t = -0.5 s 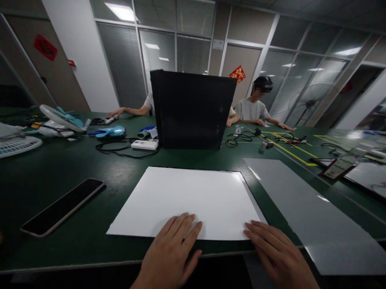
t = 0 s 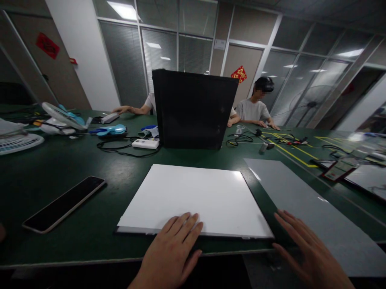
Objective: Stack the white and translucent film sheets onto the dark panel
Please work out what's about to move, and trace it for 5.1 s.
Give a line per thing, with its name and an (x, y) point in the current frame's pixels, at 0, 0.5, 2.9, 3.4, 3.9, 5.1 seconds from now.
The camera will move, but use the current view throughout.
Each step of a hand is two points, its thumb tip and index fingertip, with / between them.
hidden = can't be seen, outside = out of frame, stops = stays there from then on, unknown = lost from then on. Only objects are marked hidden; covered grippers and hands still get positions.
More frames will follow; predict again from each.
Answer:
dark panel: (195, 201) (195, 201) hidden (239, 230) (266, 217) (191, 222)
white film sheet: (195, 198) (195, 199) hidden (245, 229) (270, 215) (308, 199)
translucent film sheet: (305, 209) (294, 195) hidden hidden hidden hidden
translucent film sheet: hidden hidden hidden (250, 229) (270, 215) hidden
right hand: (276, 247)/(276, 218) (329, 258)/(315, 226) unknown

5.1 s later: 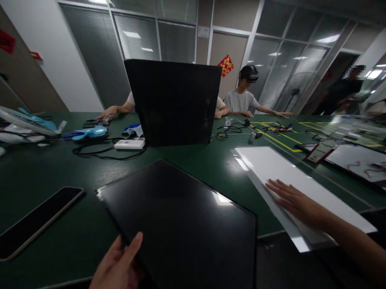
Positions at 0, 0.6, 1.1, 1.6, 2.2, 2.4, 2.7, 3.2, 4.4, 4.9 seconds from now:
dark panel: (178, 225) (177, 215) (177, 205) stops
white film sheet: (293, 186) (287, 188) (287, 188) (287, 188) (287, 188) (287, 188) (291, 185) (277, 182) (176, 200) (177, 203)
translucent film sheet: hidden hidden (284, 197) (240, 185) (180, 205) (176, 206) (176, 205) (176, 205) hidden hidden
right hand: (276, 201)/(266, 186) (299, 264)/(280, 237) (321, 224)/(306, 213) (266, 219)/(256, 202) (226, 249)/(210, 236) (256, 231)/(255, 204) (293, 242)/(294, 214) (317, 240)/(302, 213) (302, 249)/(301, 218) (311, 254)/(301, 226)

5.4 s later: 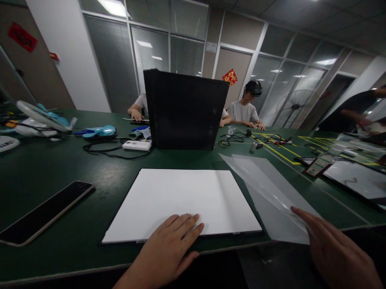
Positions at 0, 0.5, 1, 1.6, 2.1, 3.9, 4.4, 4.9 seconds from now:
dark panel: (184, 203) (184, 203) (184, 203) (184, 203) (184, 203) hidden (199, 233) (255, 211)
white film sheet: (184, 201) (184, 201) (184, 201) (184, 201) (184, 201) hidden (199, 231) (260, 210)
translucent film sheet: hidden (284, 198) (284, 198) (250, 192) (182, 203) hidden (199, 231) (254, 210)
translucent film sheet: (274, 191) (173, 204) (186, 202) (184, 205) hidden hidden hidden hidden
left hand: (192, 250)/(204, 226) (193, 242)/(201, 226) (189, 243)/(202, 225) (187, 239)/(206, 225) (190, 241)/(201, 227) unknown
right hand: (299, 235)/(285, 212) (244, 226)/(229, 215) (263, 243)/(263, 213) (285, 240)/(269, 223) (251, 229)/(239, 215) unknown

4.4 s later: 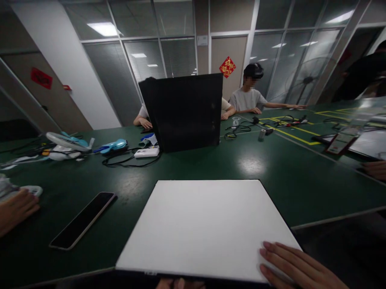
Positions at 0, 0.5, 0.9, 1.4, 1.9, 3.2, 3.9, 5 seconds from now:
dark panel: (209, 226) (266, 200) (289, 192) (270, 204) (239, 209) (196, 194) stops
white film sheet: (209, 225) (265, 199) (293, 192) (324, 189) (328, 189) (308, 175) stops
translucent film sheet: hidden hidden hidden (286, 197) (284, 191) (282, 185) stops
translucent film sheet: (209, 225) (262, 198) (290, 192) (337, 189) (338, 186) hidden hidden hidden

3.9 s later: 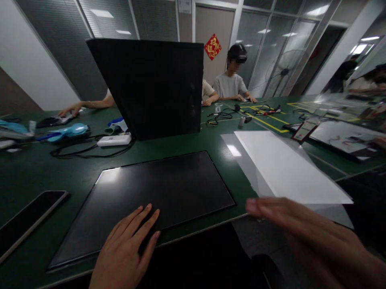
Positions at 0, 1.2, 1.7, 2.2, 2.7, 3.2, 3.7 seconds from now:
translucent film sheet: (256, 173) (256, 173) (247, 169) (240, 167) (166, 186) stops
translucent film sheet: hidden hidden hidden hidden (264, 175) (269, 172) (260, 162)
left hand: (160, 233)/(160, 211) (155, 227)/(160, 213) (157, 226)/(162, 212) (154, 225)/(155, 202) (156, 225)/(163, 210) (156, 224)/(168, 208) (155, 223)/(164, 202)

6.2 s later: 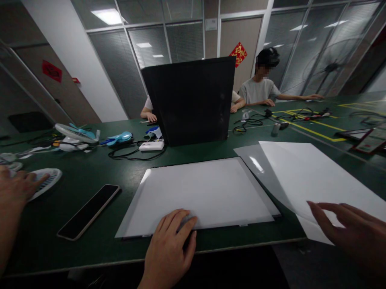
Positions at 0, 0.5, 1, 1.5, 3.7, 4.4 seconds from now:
white film sheet: hidden (325, 188) (325, 188) (325, 188) (282, 185) (203, 191)
translucent film sheet: hidden (232, 190) (200, 193) (198, 193) (199, 194) hidden
left hand: (190, 231)/(198, 220) (190, 230)/(198, 221) (191, 230)/(196, 225) (185, 236)/(197, 233) (141, 217)/(138, 207) (144, 218)/(141, 207)

